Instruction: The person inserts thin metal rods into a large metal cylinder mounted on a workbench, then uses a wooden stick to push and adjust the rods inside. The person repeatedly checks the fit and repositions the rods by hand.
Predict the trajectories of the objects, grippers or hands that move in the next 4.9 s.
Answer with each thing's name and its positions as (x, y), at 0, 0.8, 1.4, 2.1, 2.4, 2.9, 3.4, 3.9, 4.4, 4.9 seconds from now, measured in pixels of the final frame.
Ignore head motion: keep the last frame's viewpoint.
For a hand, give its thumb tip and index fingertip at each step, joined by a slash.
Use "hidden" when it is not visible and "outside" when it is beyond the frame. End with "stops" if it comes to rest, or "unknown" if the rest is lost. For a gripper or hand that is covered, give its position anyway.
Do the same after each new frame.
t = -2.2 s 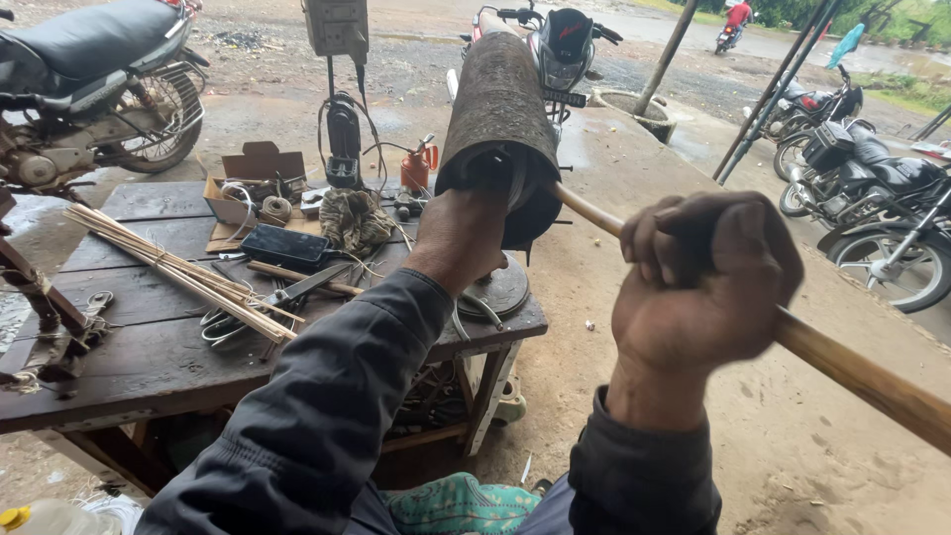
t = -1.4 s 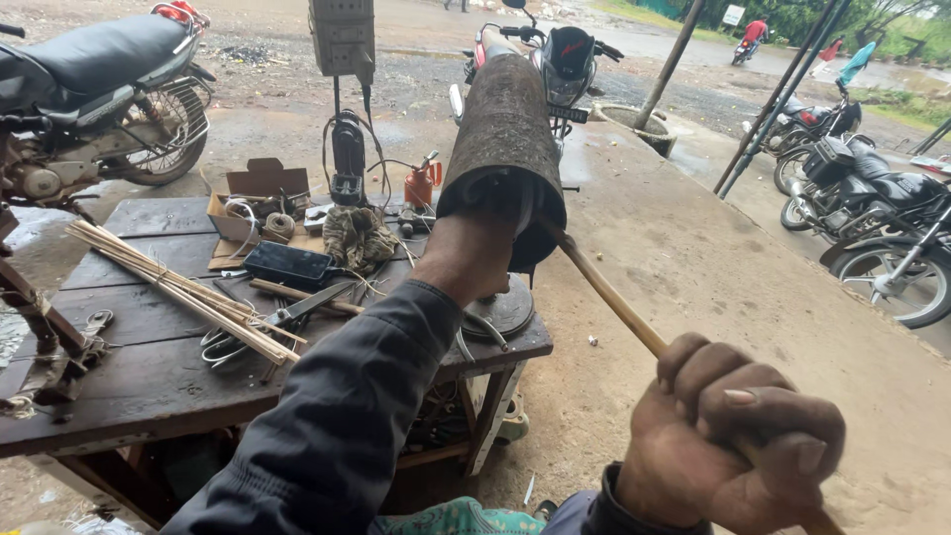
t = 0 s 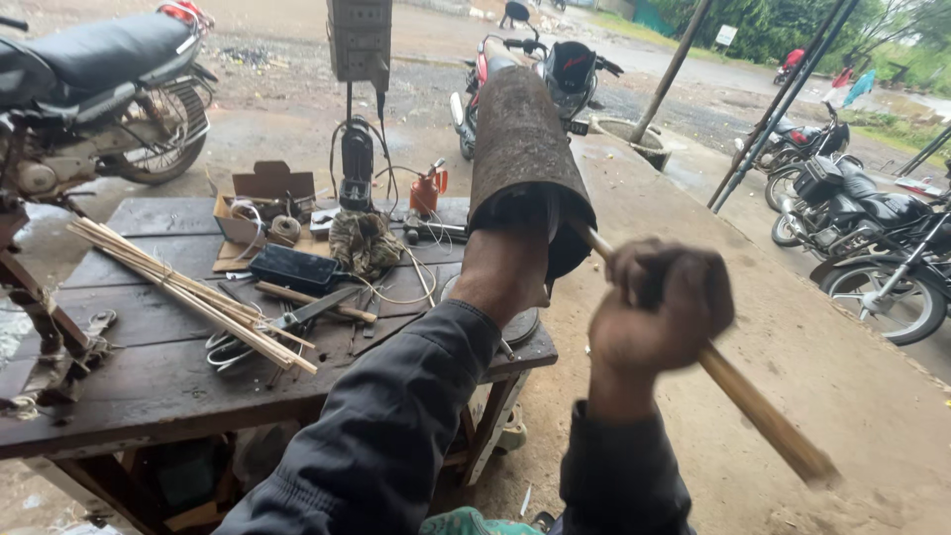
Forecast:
wooden stick: (632, 275) (681, 339) (681, 325) (741, 364) (763, 337) (687, 274) (661, 249) (623, 253) (746, 326) (709, 328)
left hand: (542, 298)/(534, 250) (526, 281)/(527, 262) (531, 278)/(532, 254) (504, 309)/(518, 230) (532, 298)/(536, 239) (537, 293)/(527, 234) (555, 292)/(536, 248) (514, 254)/(486, 220) (488, 227)/(489, 172) (540, 191)/(535, 141)
right hand: (702, 265)/(658, 276) (890, 448)/(788, 418) (878, 379)/(781, 377) outside/(856, 454) outside/(917, 463) (932, 319)/(791, 294) (831, 221)/(734, 236) (635, 186)/(605, 211) outside/(898, 446) outside/(884, 441)

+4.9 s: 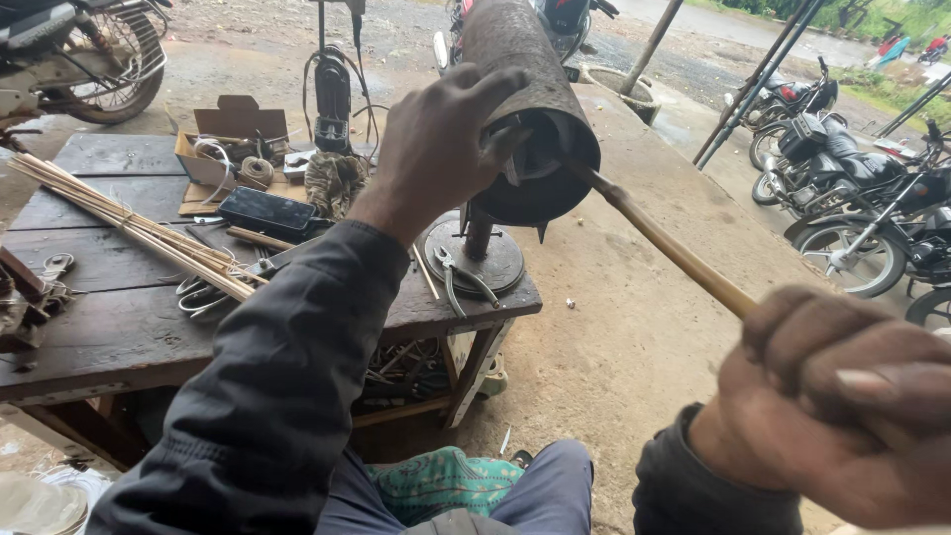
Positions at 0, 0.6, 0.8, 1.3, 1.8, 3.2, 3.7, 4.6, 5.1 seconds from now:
wooden stick: (698, 267) (675, 197) (683, 206) (677, 183) (681, 188) (666, 185) (654, 238) (632, 292) (678, 280)
left hand: (530, 128)/(527, 70) (506, 130)/(510, 100) (506, 203)/(488, 167) (545, 214)/(532, 213) (544, 207)/(523, 185) (564, 211)/(540, 194) (557, 216)/(536, 204) (552, 214)/(542, 198) (523, 236)/(503, 199)
right hand: outside/(859, 373) (674, 168)/(624, 157) (772, 177)/(668, 184) (758, 143)/(656, 169) (819, 122)/(700, 183) (796, 106)/(700, 194) (809, 282)/(718, 267) (736, 302)/(658, 322) (860, 348)/(730, 316)

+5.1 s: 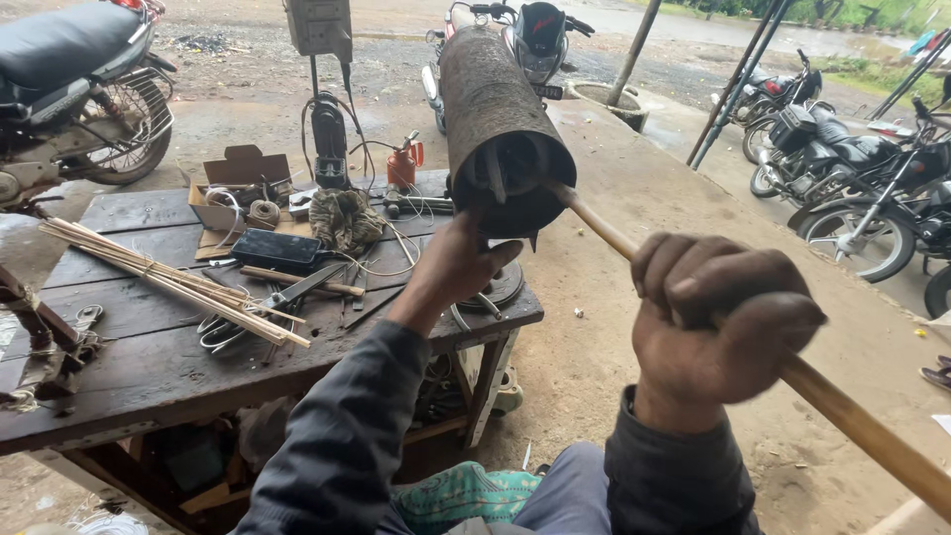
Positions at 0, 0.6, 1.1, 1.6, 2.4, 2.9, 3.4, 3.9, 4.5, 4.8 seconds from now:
wooden stick: (654, 270) (654, 300) (674, 229) (654, 297) (641, 292) (698, 312) (721, 362) (579, 272) (591, 224) (603, 219)
left hand: (517, 248)/(495, 216) (604, 281)/(625, 231) (668, 238)/(673, 183) (655, 295)/(641, 268) (662, 286)/(626, 275) (607, 283)/(628, 232) (451, 160)/(447, 122) (458, 212)/(421, 185) (478, 194)/(472, 187) (478, 191)/(477, 181)
right hand: (820, 314)/(706, 299) (797, 399)/(723, 329) (760, 303)/(776, 267) (813, 343)/(740, 322) (768, 382)/(708, 338) (878, 411)/(818, 363) (658, 345)/(648, 329) (559, 265)/(562, 256) (501, 222)/(509, 203) (500, 223)/(500, 191)

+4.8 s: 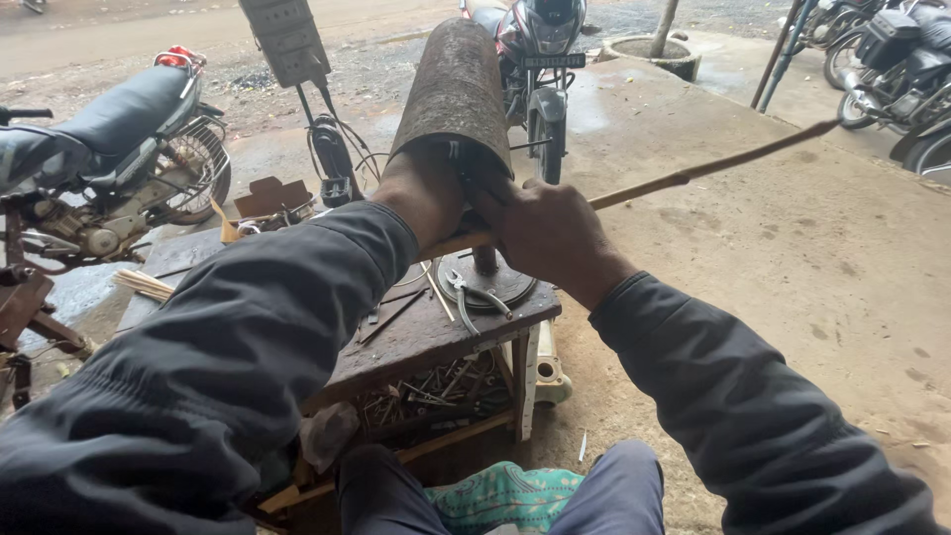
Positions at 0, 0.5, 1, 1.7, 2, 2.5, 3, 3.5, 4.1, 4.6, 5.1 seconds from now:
wooden stick: (594, 204) (580, 183) (593, 203) (671, 300) (544, 252) (477, 197) (521, 203) (426, 308) (364, 324) (741, 323) (837, 351)
left hand: (467, 191)/(469, 180) (472, 206)/(455, 188) (458, 192)/(447, 182) (432, 184)/(391, 138) (425, 167)/(412, 128) (458, 204)/(417, 155) (466, 202)/(424, 152) (462, 199)/(416, 148) (461, 204)/(415, 154) (432, 178)/(411, 131) (309, 180)/(299, 185)
right hand: (485, 224)/(481, 190) (492, 208)/(507, 212) (483, 218)/(493, 211) (904, 405)/(893, 365) (659, 225)/(668, 186) (651, 103)/(597, 127) (555, 152)/(534, 148) (615, 270)/(612, 216) (595, 289)/(575, 233) outside/(929, 346) (906, 345)/(863, 317)

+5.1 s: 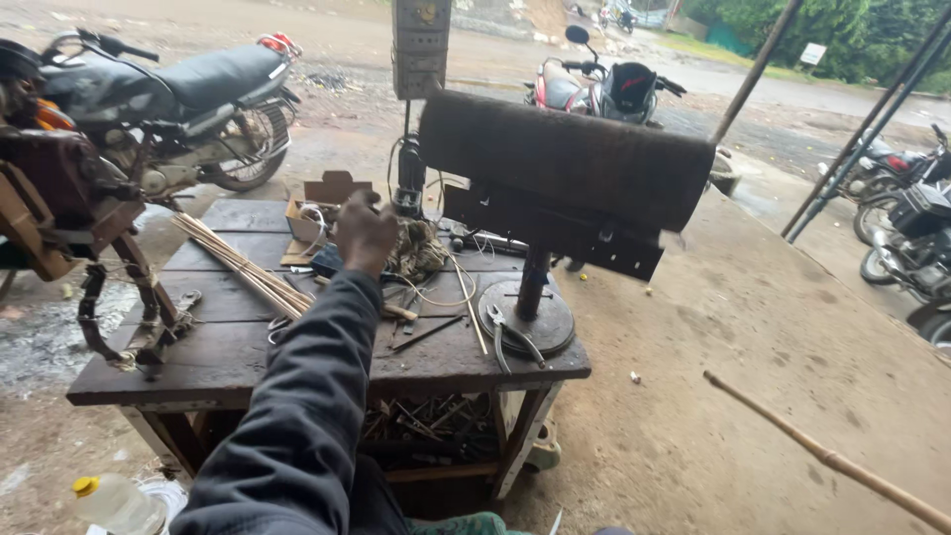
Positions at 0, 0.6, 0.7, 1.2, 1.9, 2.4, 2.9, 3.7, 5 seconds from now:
wooden stick: (884, 489) (743, 498) (729, 504) (754, 532) (504, 343) (478, 298) (477, 307) stops
left hand: (398, 185)/(384, 186) (658, 228)/(632, 140) (640, 228)/(631, 140) (539, 222)/(564, 136) (423, 409)/(420, 399) (452, 508)/(449, 492) (472, 337)/(475, 322) (530, 243)/(529, 217) (588, 146)/(579, 130)
right hand: (939, 506)/(898, 466) (845, 532)/(794, 493) outside/(767, 512) (764, 517)/(705, 476) (506, 389)/(507, 376) (480, 325)/(477, 296) (541, 315)/(546, 303) (571, 327)/(568, 316) (548, 241)/(563, 212)

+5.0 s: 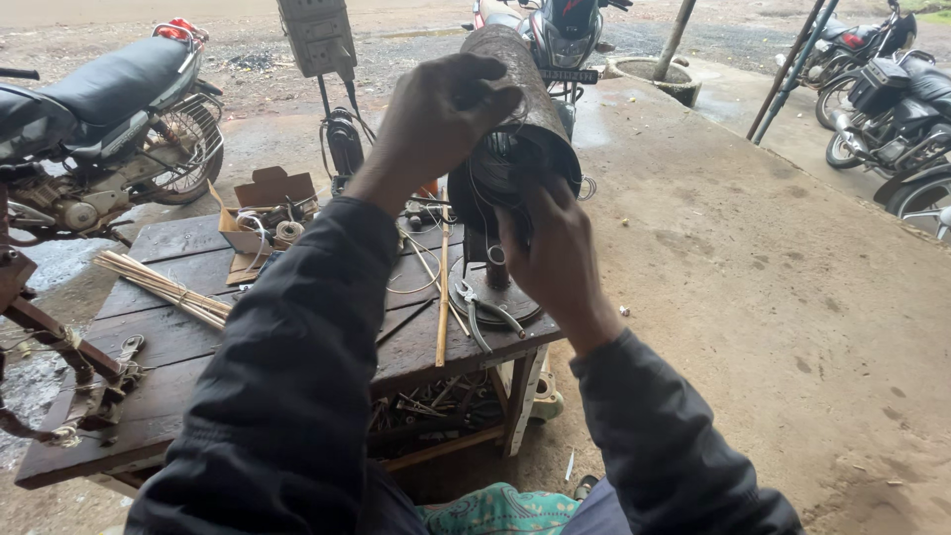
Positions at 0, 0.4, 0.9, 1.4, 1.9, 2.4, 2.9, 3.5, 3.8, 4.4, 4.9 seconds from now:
large rusty metal cylinder: (513, 107) (513, 107) (501, 104) (497, 99) (504, 99) (542, 160) (509, 115) (514, 115) (512, 110) stops
metal pliers: (477, 308) (477, 308) (477, 308) (477, 308) (477, 308) (477, 308) (503, 315) (693, 301) (609, 182) hidden hidden
left hand: (522, 95)/(509, 78) (495, 147)/(495, 111) (500, 154)/(500, 114) (525, 159)/(538, 99) (538, 166)/(548, 106) (444, 243)/(434, 194) (512, 224)/(489, 138) (517, 184)/(532, 109) (524, 188)/(540, 106) (531, 187)/(544, 105) (506, 180)/(544, 98)
right hand: (501, 210)/(511, 175) (474, 238)/(486, 199) (482, 219)/(496, 201) (512, 204)/(522, 178) (518, 190)/(527, 178) (550, 314)/(558, 308) (467, 329)/(484, 318) (650, 333)/(651, 324) (630, 221)/(650, 213) (580, 180)/(613, 159) (565, 182)/(597, 157)

